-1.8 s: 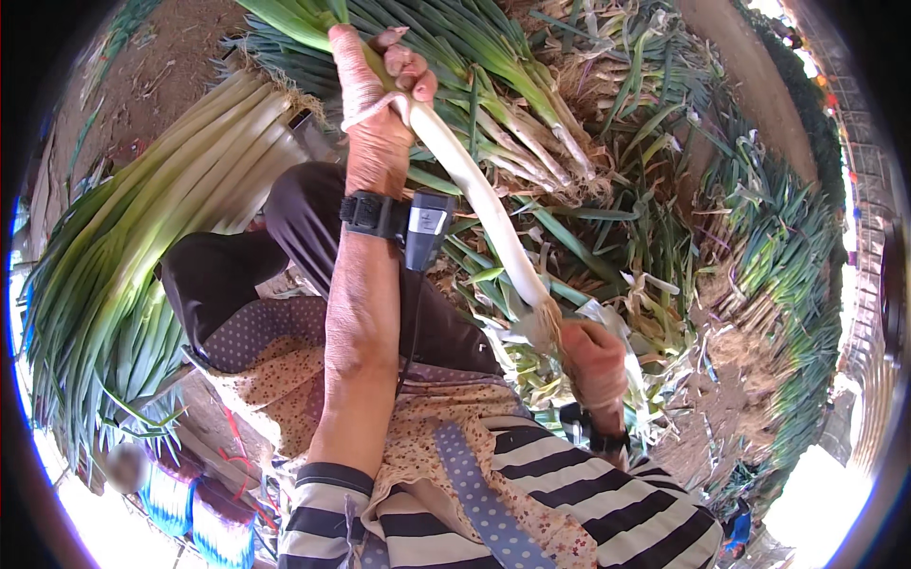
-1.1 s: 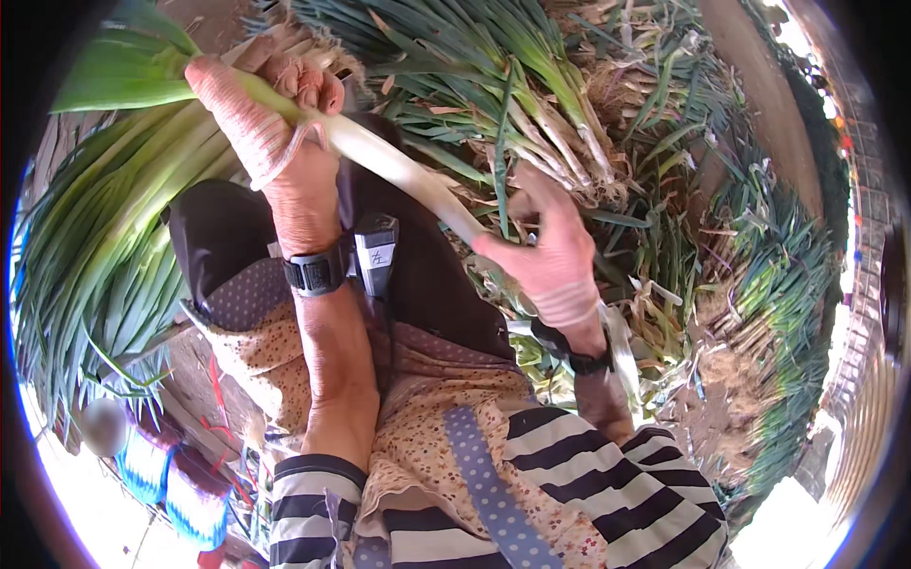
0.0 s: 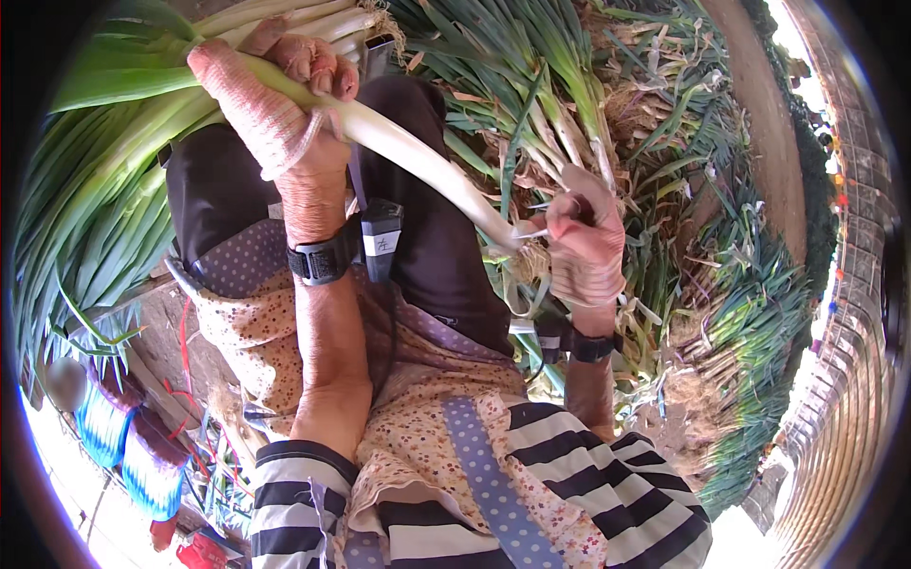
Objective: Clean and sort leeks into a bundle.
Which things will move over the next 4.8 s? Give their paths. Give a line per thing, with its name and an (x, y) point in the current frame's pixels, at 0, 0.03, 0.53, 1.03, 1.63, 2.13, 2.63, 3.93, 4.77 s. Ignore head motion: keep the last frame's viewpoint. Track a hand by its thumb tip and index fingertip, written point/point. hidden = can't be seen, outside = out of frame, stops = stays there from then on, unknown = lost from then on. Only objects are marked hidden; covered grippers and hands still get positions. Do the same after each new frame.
leek with long curved white stalk: (342, 117) (344, 117) (358, 113) (348, 113) (354, 114) (341, 114) (333, 93) (159, 102) (192, 126)
left hand: (190, 64)/(295, 23) (190, 62)/(295, 24) (213, 50)/(299, 24) (235, 42)/(282, 35) (241, 48)/(282, 43) (215, 68)/(267, 51) (220, 54)/(282, 32) unknown
right hand: (545, 227)/(564, 169) (555, 229)/(573, 173) (535, 258)/(582, 200) (505, 250)/(513, 185) (526, 250)/(518, 233) (590, 237)/(553, 221) (582, 270)/(590, 254) (352, 21)/(344, 5) (370, 17)/(356, 2)

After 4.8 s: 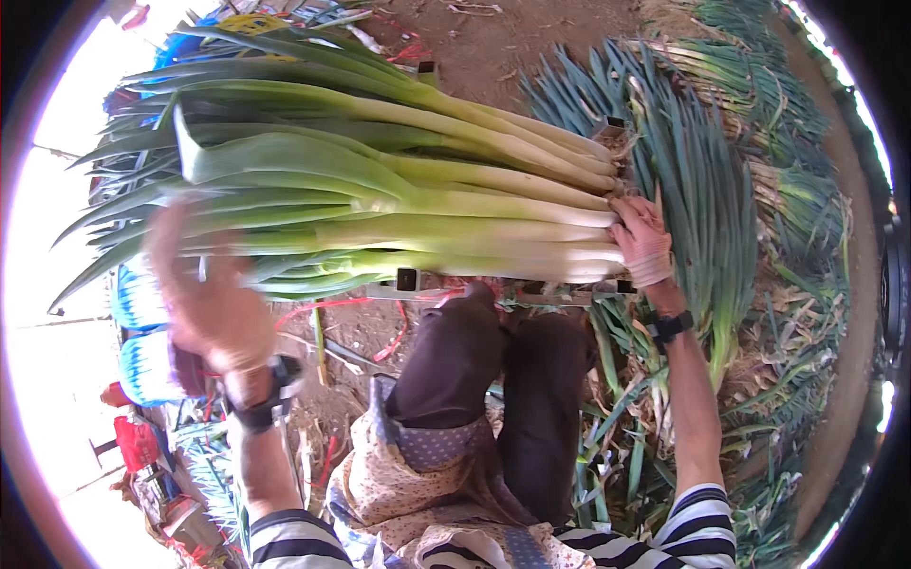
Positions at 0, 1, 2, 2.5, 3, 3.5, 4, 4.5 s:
leek with long curved white stalk: (406, 199) (427, 206) (430, 191) (432, 198) (419, 206) (430, 194) stops
left hand: (240, 238)/(184, 204) (413, 183)/(401, 190) (413, 176)/(394, 186) (414, 187)/(401, 192) (407, 180)/(394, 183) (424, 167)/(399, 161) (732, 364)/(746, 330) (742, 343)/(738, 348)
right hand: (617, 227)/(614, 204) (612, 233)/(605, 215) (611, 226)/(609, 211) (564, 205)/(570, 195) (663, 256)/(661, 249) (593, 496)/(593, 496) (657, 419)/(654, 420) (667, 378)/(675, 386)

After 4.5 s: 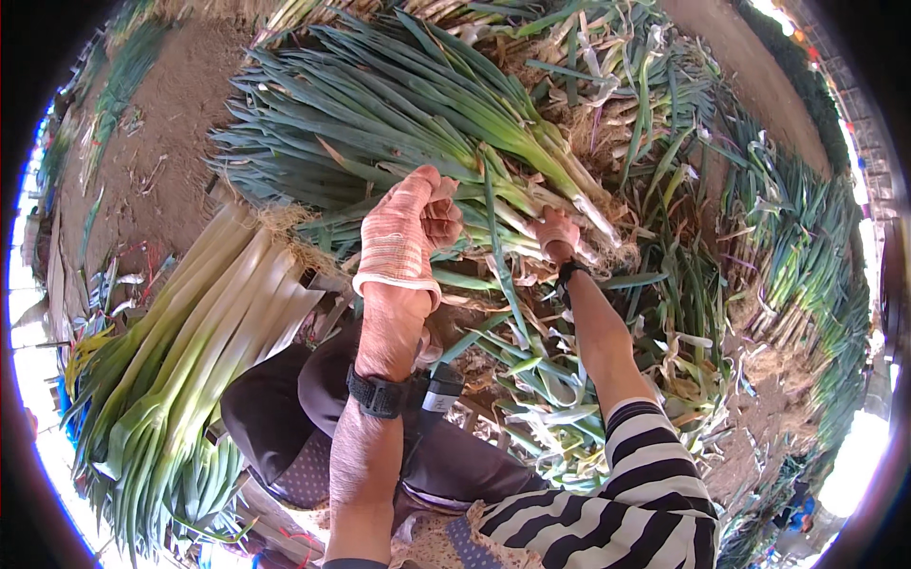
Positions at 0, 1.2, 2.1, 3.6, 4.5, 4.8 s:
leek with fanned green leaves: (477, 178) (649, 201) (474, 142) (405, 207) (302, 235) (298, 246)
left hand: (422, 174)/(438, 177) (574, 266)/(580, 285) (387, 153)/(419, 137) (346, 164)/(393, 143) (197, 210)/(240, 167) (188, 248)/(247, 180)
right hand: (528, 221)/(546, 216) (649, 359)/(690, 335) (546, 319)/(566, 289) (668, 378)/(627, 371) (676, 459)/(684, 458) (555, 358)/(591, 300)

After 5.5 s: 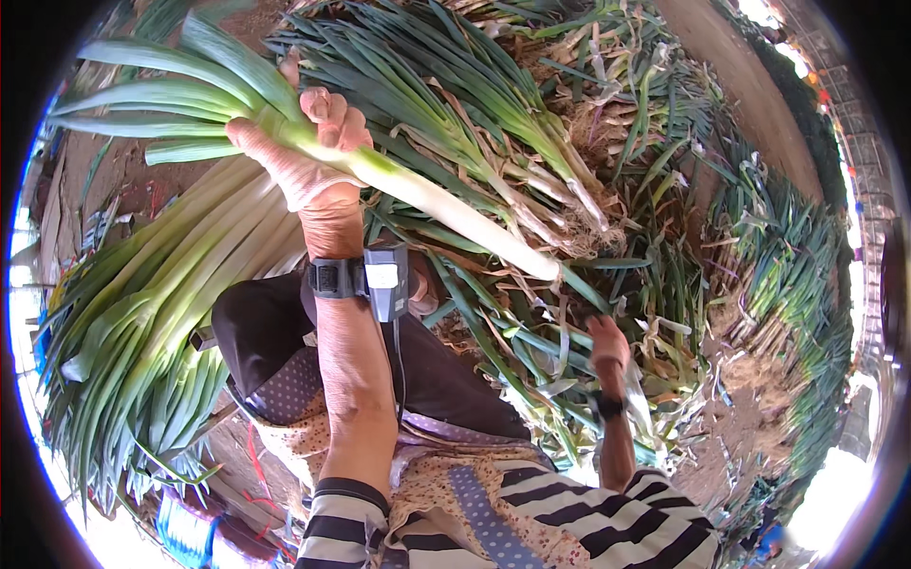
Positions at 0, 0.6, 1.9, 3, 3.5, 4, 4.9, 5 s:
leek with fanned green leaves: (335, 149) (371, 147) (295, 174) (614, 181) outside hidden hidden hidden
leek with dry outer leaf: hidden hidden hidden hidden hidden (486, 175) (465, 147) (479, 154)
left hand: (221, 129)/(304, 61) (288, 120)/(373, 72) (220, 151)/(262, 135) (506, 185)/(520, 180) (547, 121)/(549, 136) (413, 101)/(437, 115) (458, 132)/(454, 153) (473, 138)/(466, 157)
right hand: (592, 329)/(593, 322) (427, 166)/(421, 147) (535, 252)/(561, 224) (592, 279)/(597, 271) (656, 552)/(659, 554) (585, 275)/(593, 264) (537, 276)/(542, 280) (546, 286)/(550, 289)

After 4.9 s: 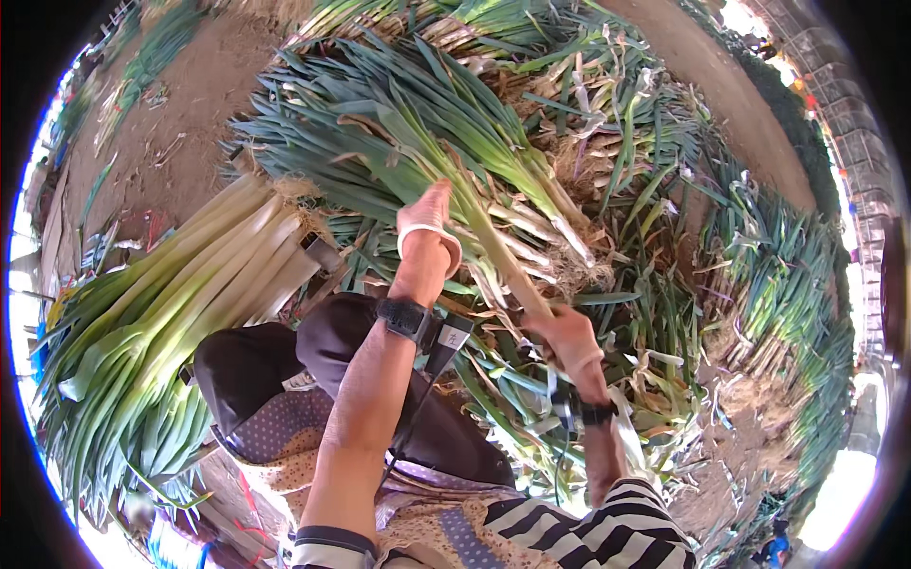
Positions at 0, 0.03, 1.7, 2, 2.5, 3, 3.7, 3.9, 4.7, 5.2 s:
leek with dry outer leaf: (455, 192) (469, 199) (510, 177) (487, 208) (450, 238) (461, 211) (420, 183) (413, 187) (432, 223) (458, 223)
left hand: (450, 176)/(447, 196) (465, 182)/(460, 200) (434, 144)/(451, 149) (464, 150)/(471, 130) (448, 170)/(480, 154) (428, 161)/(456, 136) (394, 140)/(401, 127) (382, 136)/(386, 127) (405, 146)/(407, 141) (423, 173)/(423, 161)
right hand: (529, 321)/(535, 324) (537, 331)/(543, 334) (543, 380)/(576, 370) (523, 300)/(560, 270) (538, 337)/(536, 335) (605, 341)/(619, 324) (525, 421)/(526, 415) (539, 407)/(557, 378) (541, 390)/(539, 389) (586, 447)/(589, 446)

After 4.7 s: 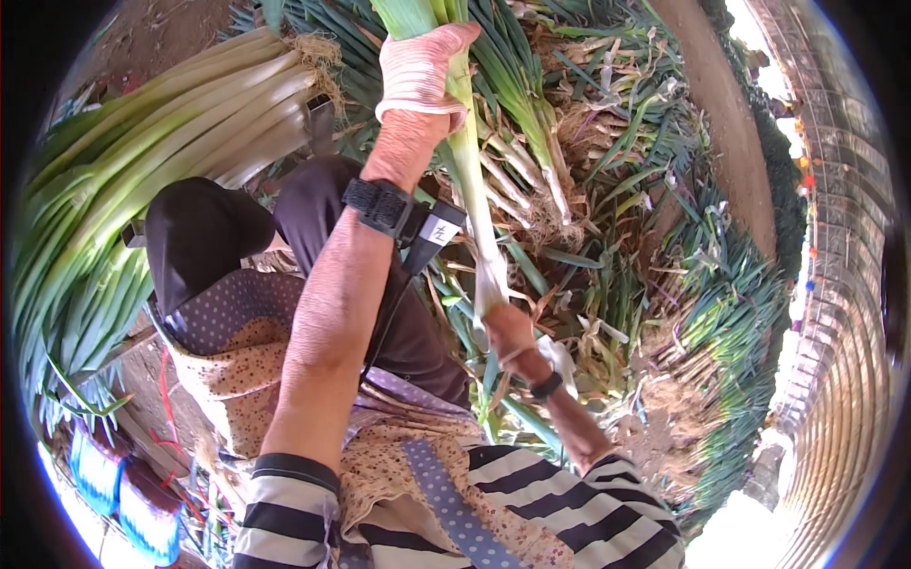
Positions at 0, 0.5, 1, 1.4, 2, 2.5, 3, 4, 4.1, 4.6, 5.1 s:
leek with dry outer leaf: (458, 114) (496, 117) (412, 70) (399, 81) (570, 169) (661, 441) hidden hidden hidden hidden hidden
leek with thick pale green stalk: hidden hidden hidden hidden hidden (588, 130) (588, 130) (545, 130) (585, 162) (775, 240) (667, 110)
left hand: (474, 28)/(471, 27) (483, 58)/(477, 51) outside outside (572, 113)/(580, 135) (621, 270)/(604, 269) (577, 120)/(572, 133) (546, 108)/(542, 121) (543, 110)/(538, 122) (638, 193)/(628, 224) (572, 200)/(577, 199)
right hand: (494, 324)/(492, 323) (514, 395)/(516, 395) (548, 324)/(570, 309) (496, 285)/(519, 268) (528, 291)/(582, 266) (599, 481)/(598, 486) (593, 441)/(598, 437) (508, 260)/(511, 261) (520, 283)/(521, 285) (598, 374)/(584, 366) (559, 296)/(569, 286)

